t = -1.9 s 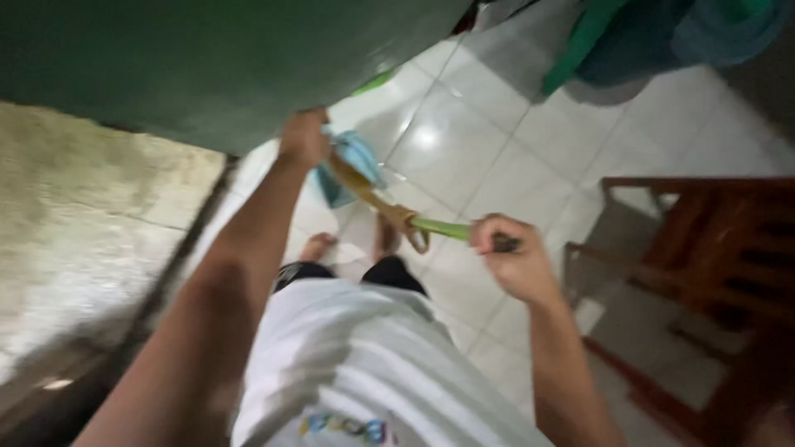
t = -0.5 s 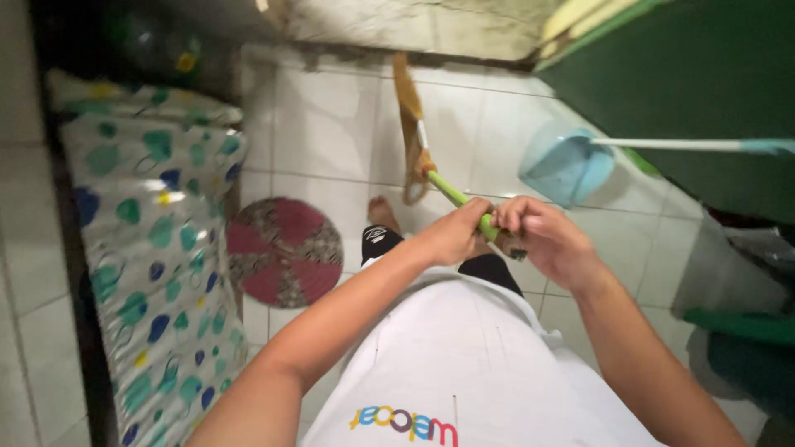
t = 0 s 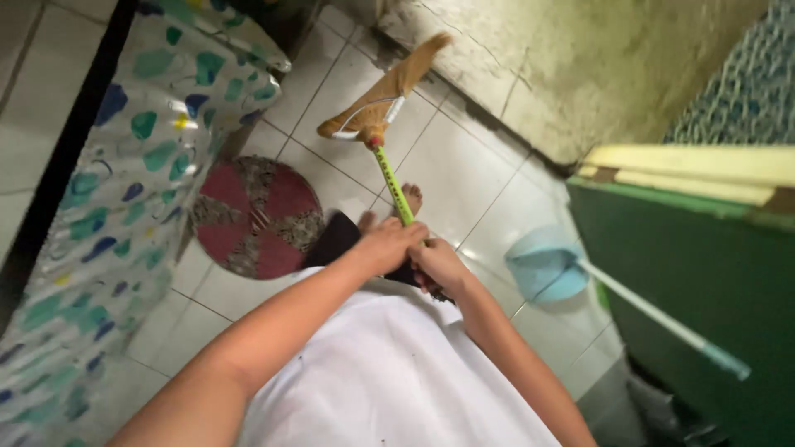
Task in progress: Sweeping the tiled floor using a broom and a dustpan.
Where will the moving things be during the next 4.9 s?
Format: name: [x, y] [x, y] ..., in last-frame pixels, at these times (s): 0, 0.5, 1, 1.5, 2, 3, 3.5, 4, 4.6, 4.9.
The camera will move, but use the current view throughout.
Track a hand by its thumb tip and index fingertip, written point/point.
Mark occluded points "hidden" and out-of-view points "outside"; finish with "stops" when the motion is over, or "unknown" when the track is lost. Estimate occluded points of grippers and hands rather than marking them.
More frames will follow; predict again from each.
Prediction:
straw broom with green handle: [375, 144] [287, 85] [327, 139] [350, 148] [324, 117] [326, 122] [278, 97] [321, 136] [357, 164] [323, 108]
left hand: [415, 248]/[426, 238] [341, 184]/[332, 183] [338, 233]/[339, 231] [349, 236]/[349, 234] [348, 203]/[347, 208] [349, 214]/[352, 204] [313, 188]/[315, 188] [323, 237]/[326, 228] [338, 259]/[338, 239] [319, 218]/[321, 204]
right hand: [410, 255]/[414, 264] [326, 196]/[326, 206] [321, 231]/[319, 239] [343, 234]/[335, 243] [349, 208]/[344, 218] [331, 208]/[333, 221] [303, 188]/[303, 197] [312, 246]/[314, 248] [328, 255]/[326, 255] [315, 220]/[322, 208]

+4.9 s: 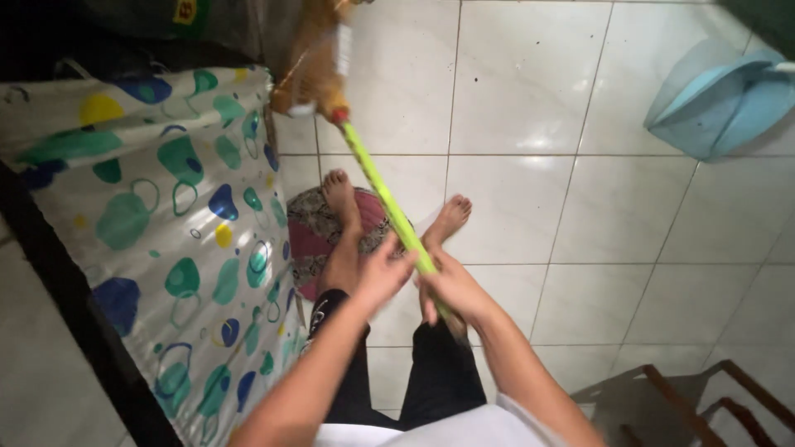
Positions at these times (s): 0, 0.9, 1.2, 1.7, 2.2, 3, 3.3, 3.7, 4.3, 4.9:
straw broom with green handle: [339, 117] [311, 167] [387, 186] [325, 218] [441, 183] [360, 120] [324, 76] [355, 75] [455, 62] [506, 85]
left hand: [417, 255]/[406, 231] [404, 262]/[403, 250] [451, 283]/[454, 278] [412, 309]/[410, 294] [498, 302]/[494, 300] [402, 251]/[405, 245] [384, 196]/[383, 192] [389, 235]/[394, 216] [459, 222]/[462, 198] [502, 238]/[498, 227]
right hand: [421, 271]/[417, 248] [405, 281]/[399, 250] [450, 302]/[450, 279] [412, 336]/[413, 308] [481, 323]/[487, 299] [383, 266]/[393, 240] [377, 211]/[378, 194] [381, 245]/[391, 228] [459, 234]/[465, 218] [516, 246]/[516, 230]

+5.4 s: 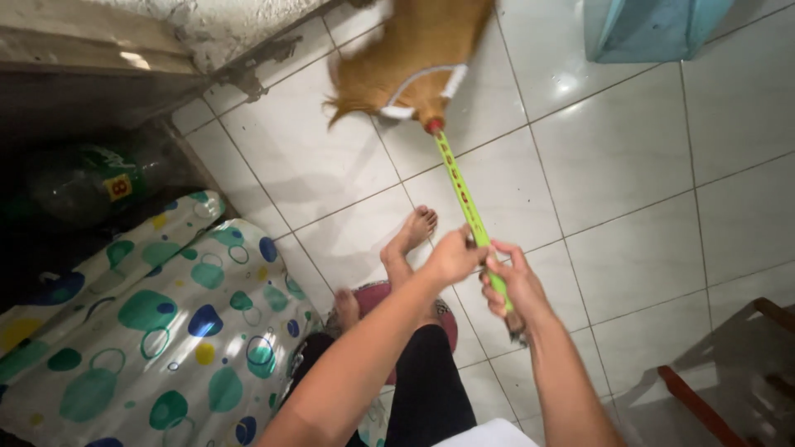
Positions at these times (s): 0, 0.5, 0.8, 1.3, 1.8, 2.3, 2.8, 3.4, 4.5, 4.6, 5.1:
straw broom with green handle: [435, 127] [432, 72] [486, 133] [340, 154] [349, 195] [322, 188] [267, 187] [400, 260] [407, 311] [398, 309] [333, 302]
left hand: [491, 248]/[478, 236] [477, 217]/[465, 192] [496, 268]/[481, 231] [388, 274]/[387, 259] [384, 359]/[382, 316] [360, 289]/[344, 255] [321, 354]/[316, 323] [452, 354]/[446, 341] [464, 402]/[462, 386] [457, 410]/[454, 387] [396, 392]/[389, 362]
right hand: [488, 259]/[486, 244] [485, 225]/[483, 214] [498, 277]/[500, 264] [386, 292]/[389, 276] [372, 375]/[382, 356] [352, 326]/[357, 306] [294, 392]/[311, 365] [435, 394]/[439, 374] outside/[449, 428] outside/[441, 434] [374, 438]/[378, 413]

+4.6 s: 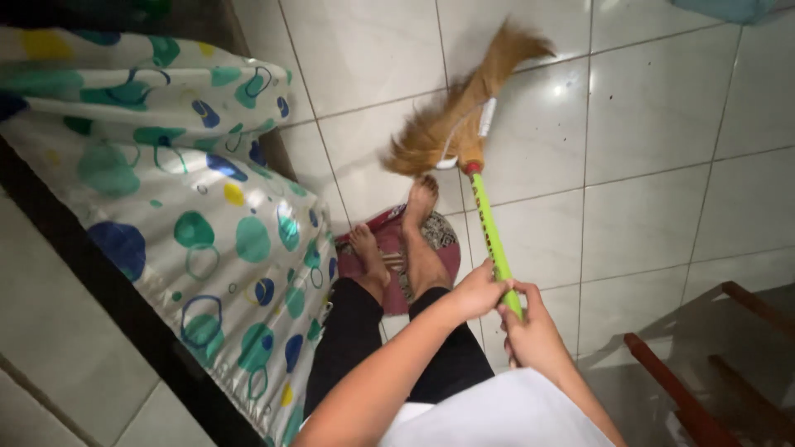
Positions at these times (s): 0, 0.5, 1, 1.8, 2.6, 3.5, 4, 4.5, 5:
straw broom with green handle: [473, 168] [399, 154] [489, 196] [405, 140] outside outside outside outside outside
left hand: [511, 282]/[505, 266] [441, 265]/[433, 239] [497, 328]/[497, 316] [436, 265]/[430, 245] [488, 116]/[473, 122] [561, 84]/[540, 68] outside outside outside
right hand: [501, 308]/[507, 289] [432, 287]/[435, 267] [477, 347]/[495, 331] [410, 291]/[424, 266] [493, 110]/[488, 103] [596, 53]/[591, 51] outside outside outside

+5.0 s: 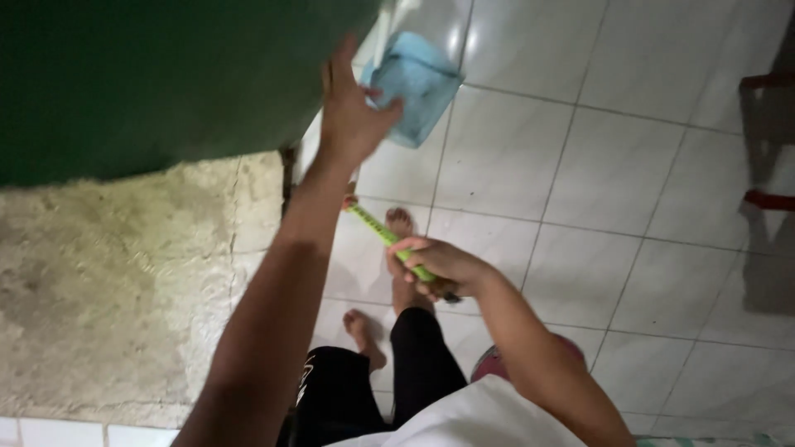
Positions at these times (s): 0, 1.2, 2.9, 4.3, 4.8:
straw broom with green handle: [349, 201] [331, 293] [246, 289] [433, 265] [377, 183]
light blue long-handled dustpan: [414, 87] [377, 175] hidden [201, 168] [201, 168]
left hand: [399, 100]/[351, 35] [182, 365]/[180, 347] unknown
right hand: [411, 263]/[397, 246] [348, 413]/[341, 403] [324, 394]/[333, 370] [473, 401]/[475, 376] [446, 258]/[442, 244]

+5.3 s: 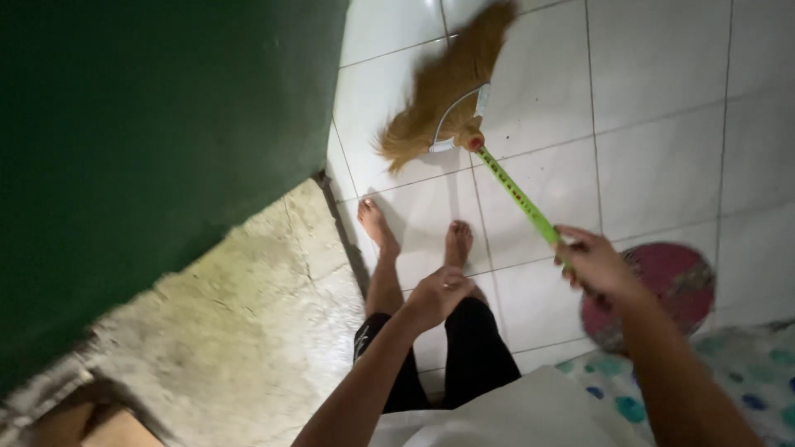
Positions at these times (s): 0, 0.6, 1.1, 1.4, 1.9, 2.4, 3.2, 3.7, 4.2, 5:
straw broom with green handle: [476, 144] [484, 170] [394, 74] [473, 11] outside outside outside outside outside outside
left hand: [467, 285]/[460, 273] [429, 283]/[422, 260] [466, 200]/[469, 197] [521, 161]/[514, 161] [547, 46]/[542, 49] [562, 10]/[549, 27] outside outside outside outside
right hand: [550, 247]/[550, 230] [523, 285]/[529, 266] [476, 208]/[470, 187] [537, 111]/[528, 112] [546, 23]/[526, 30] [566, 7]/[557, 1] outside outside outside outside

